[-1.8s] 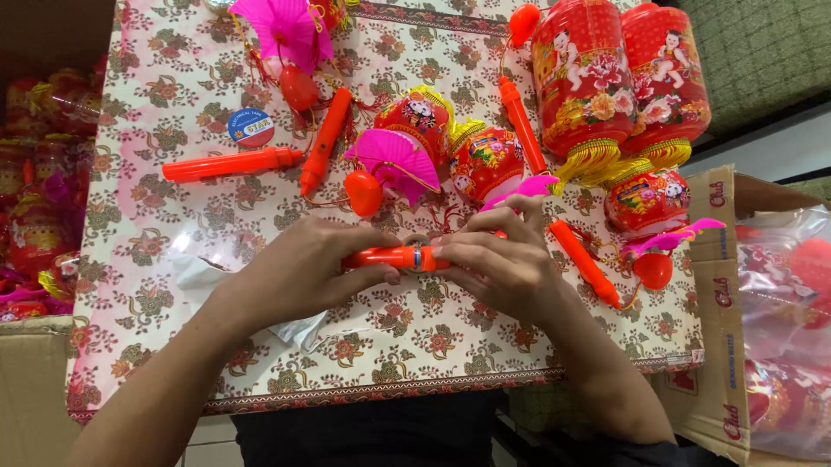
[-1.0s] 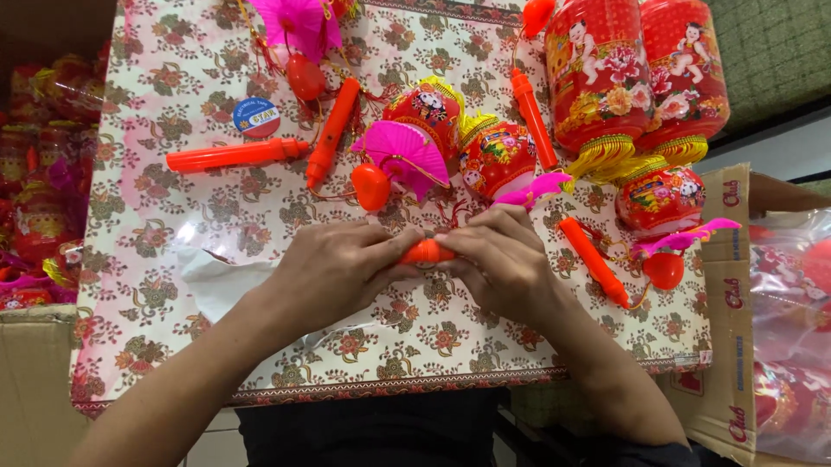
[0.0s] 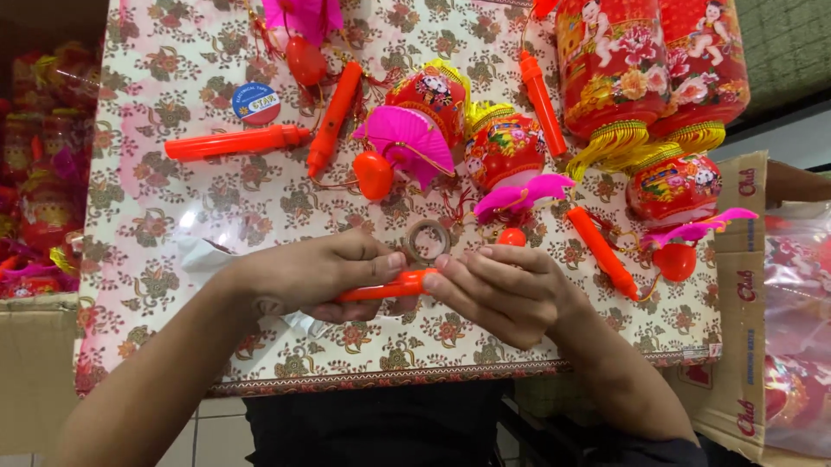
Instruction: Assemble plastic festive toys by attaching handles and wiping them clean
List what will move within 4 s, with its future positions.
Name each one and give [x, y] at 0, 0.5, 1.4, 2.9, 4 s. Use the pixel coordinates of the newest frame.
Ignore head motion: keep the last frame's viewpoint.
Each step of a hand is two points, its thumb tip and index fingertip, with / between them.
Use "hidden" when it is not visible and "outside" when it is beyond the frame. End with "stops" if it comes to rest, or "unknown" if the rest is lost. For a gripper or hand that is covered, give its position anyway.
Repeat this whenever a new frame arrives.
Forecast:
orange plastic lantern handle: [387, 287] [417, 260] [414, 250] [432, 251] [424, 232]
left hand: [407, 258]/[389, 314] [412, 278]/[420, 245] [424, 278]/[404, 207] [428, 264]/[416, 230] [398, 230]/[413, 216]
right hand: [435, 291]/[424, 287] [431, 273]/[435, 243] [463, 274]/[468, 245] [473, 265]/[475, 237] [566, 189]/[538, 163]

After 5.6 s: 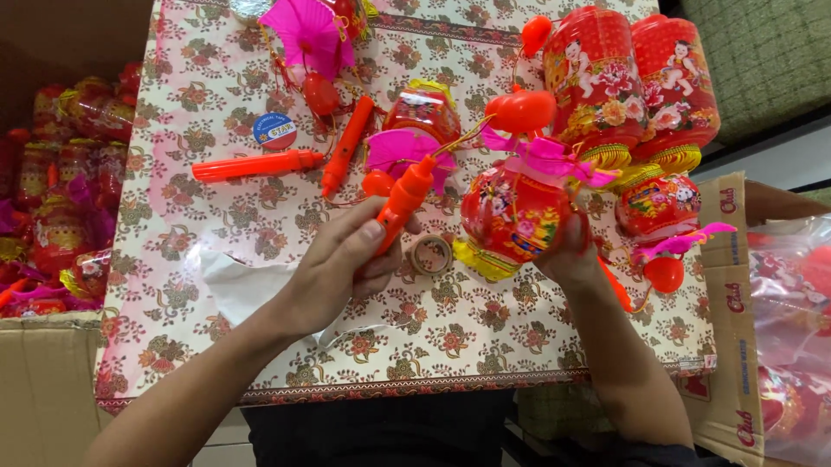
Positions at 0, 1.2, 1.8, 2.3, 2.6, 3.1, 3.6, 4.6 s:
orange plastic lantern handle: [397, 211] [394, 208] [392, 216] [401, 218] [384, 206] [403, 232] [425, 250] [435, 270]
small red lantern with pink canopy: [517, 210] [494, 216] [491, 222] [509, 203] [569, 164] [531, 197] stops
left hand: [384, 228]/[418, 234] [377, 219]/[408, 235] [378, 222]/[412, 239] [395, 240]/[414, 231] [392, 230]/[389, 193] [405, 248]/[406, 221] [414, 258]/[420, 237] [393, 272]/[429, 249]
right hand: [574, 216]/[532, 173] [544, 225]/[539, 169] [537, 228]/[530, 170] [525, 221]/[526, 183] [528, 192]/[583, 128] [502, 223]/[536, 145] [567, 176]/[574, 154] [434, 275]/[441, 259]

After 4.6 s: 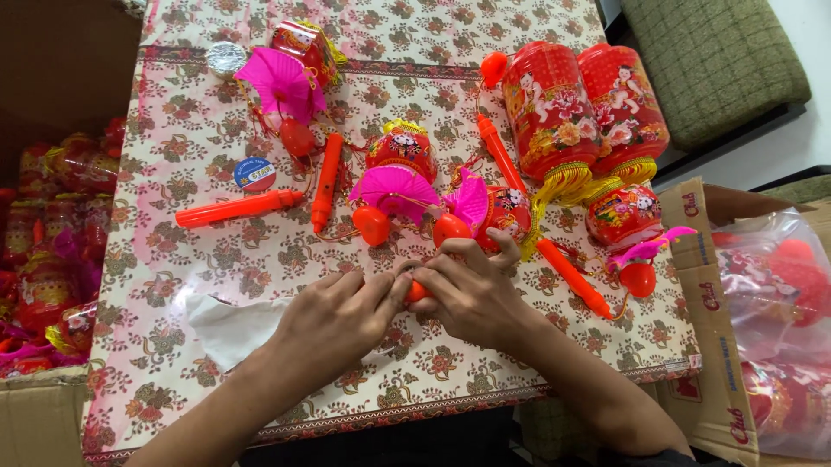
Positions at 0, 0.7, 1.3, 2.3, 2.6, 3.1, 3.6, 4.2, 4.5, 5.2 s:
orange plastic lantern handle: [412, 291] [408, 283] [396, 300] [397, 289] [389, 284] [370, 327] [398, 292] [382, 278] [410, 279] [393, 269]
left hand: [372, 296]/[404, 271] [393, 295]/[403, 282] [389, 298]/[393, 298] [412, 300]/[408, 273] [407, 294]/[408, 272] [385, 302]/[405, 325] [402, 288]/[401, 294] [398, 291]/[395, 270] [405, 273]/[399, 265] [405, 285]/[398, 263]
right hand: [411, 295]/[417, 279] [409, 302]/[416, 266] [413, 294]/[417, 279] [436, 275]/[425, 269] [410, 301]/[417, 260] [431, 306]/[417, 316] [426, 285]/[423, 287] [437, 252]/[442, 237] [445, 251]/[451, 236] [442, 248]/[450, 236]

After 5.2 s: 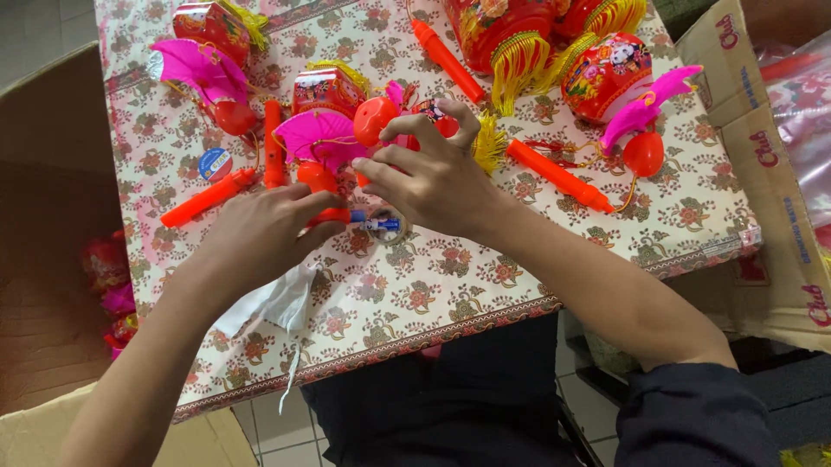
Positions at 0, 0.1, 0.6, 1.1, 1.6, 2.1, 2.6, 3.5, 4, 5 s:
orange plastic lantern handle: [327, 215] [324, 213] [317, 199] [329, 217] [330, 221] [321, 245] [336, 223] [338, 215] [331, 218] [335, 224]
blue AA battery: [358, 215] [366, 214] [378, 219] stops
left hand: [340, 228]/[335, 209] [336, 224]/[335, 206] [334, 213]/[332, 191] [332, 227]/[338, 203] [334, 222]/[347, 218] [322, 222]/[337, 256] [346, 233]/[341, 208] [337, 225]/[325, 207] stops
right hand: [361, 181]/[364, 167] [361, 182]/[364, 167] [359, 185]/[359, 168] [354, 219]/[350, 209] [346, 223]/[340, 216] [337, 238]/[335, 237] [348, 227]/[354, 211] [348, 241]/[334, 189] [345, 247]/[337, 197] [373, 219]/[381, 186]

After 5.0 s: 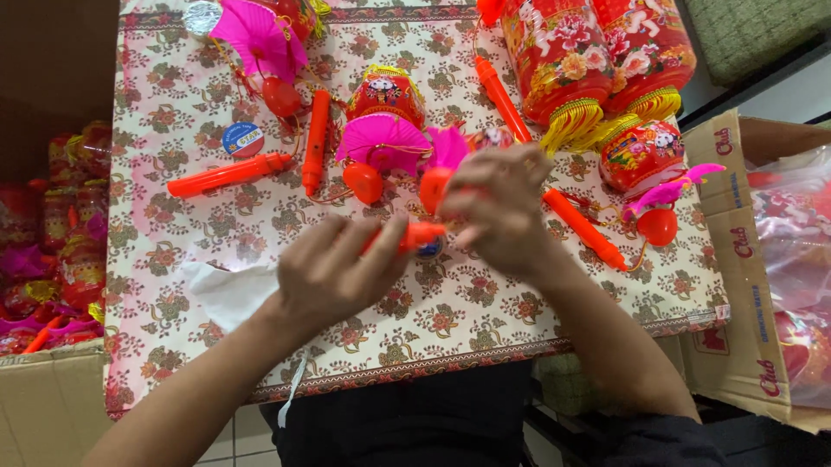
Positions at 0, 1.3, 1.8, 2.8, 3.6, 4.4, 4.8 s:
orange plastic lantern handle: [408, 236] [242, 173] [247, 165] [254, 152] [228, 159] [263, 172] [289, 172]
small red lantern with pink canopy: [478, 148] [353, 179] [210, 117] [347, 167] [331, 176] [349, 207] [347, 181]
white wiping cloth: [236, 292] [236, 292] [283, 293] [323, 182] [358, 132] [362, 183] [341, 219]
left hand: [406, 240]/[404, 218] [333, 221]/[305, 144] [83, 129]/[196, 108] [301, 191]/[301, 150] [276, 197]/[272, 139] [298, 217]/[311, 145] [286, 200]/[314, 160]
right hand: [461, 241]/[451, 207] [383, 199]/[353, 146] [290, 310]/[294, 285] [346, 241]/[340, 217] [379, 217]/[360, 166] [383, 252]/[359, 165] [378, 293]/[332, 214]

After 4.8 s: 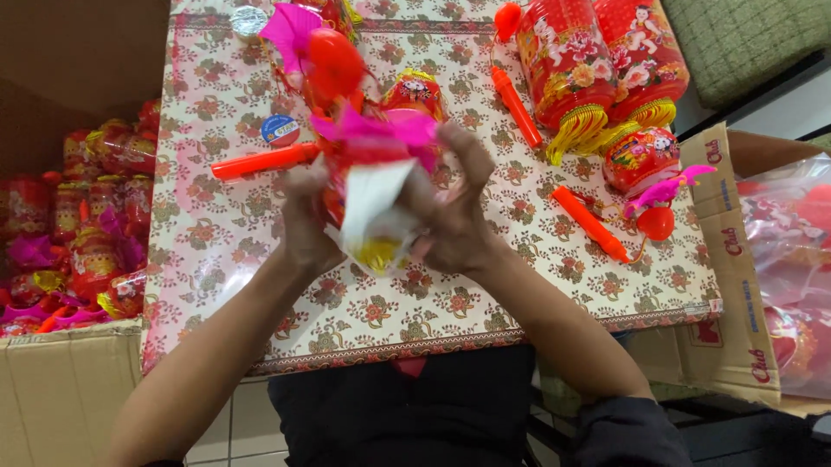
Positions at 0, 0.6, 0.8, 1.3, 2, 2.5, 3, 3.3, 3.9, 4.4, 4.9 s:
orange plastic lantern handle: [330, 158] [337, 146] [340, 142] [331, 129] [333, 135] [334, 139] [342, 146] [345, 133] [340, 127] hidden hidden
small red lantern with pink canopy: [374, 175] [375, 215] [384, 200] [375, 176] [383, 176] [379, 193] [382, 199] [393, 161] [382, 159] [387, 211] [378, 180]
white wiping cloth: [377, 201] [368, 145] [386, 125] [325, 234] [354, 154] [372, 137] [374, 130] [346, 189] [356, 209] [358, 154] [335, 241]
left hand: [328, 182]/[351, 151] [342, 185]/[369, 155] [349, 166]/[388, 164] [328, 158]/[405, 159] [309, 136]/[386, 138] [339, 164]/[376, 155] [335, 166]/[386, 168] [361, 173]/[391, 174] [338, 152]/[381, 146] [352, 183]/[396, 182] [321, 157]/[382, 151]
right hand: [417, 260]/[380, 188] [428, 258]/[398, 172] [428, 230]/[405, 143] [363, 231]/[367, 207] [381, 190]/[386, 164] [409, 244]/[403, 145] [377, 233]/[394, 150] [385, 244]/[371, 181] [402, 253]/[384, 197] [414, 263]/[403, 162] [390, 299]/[362, 232]

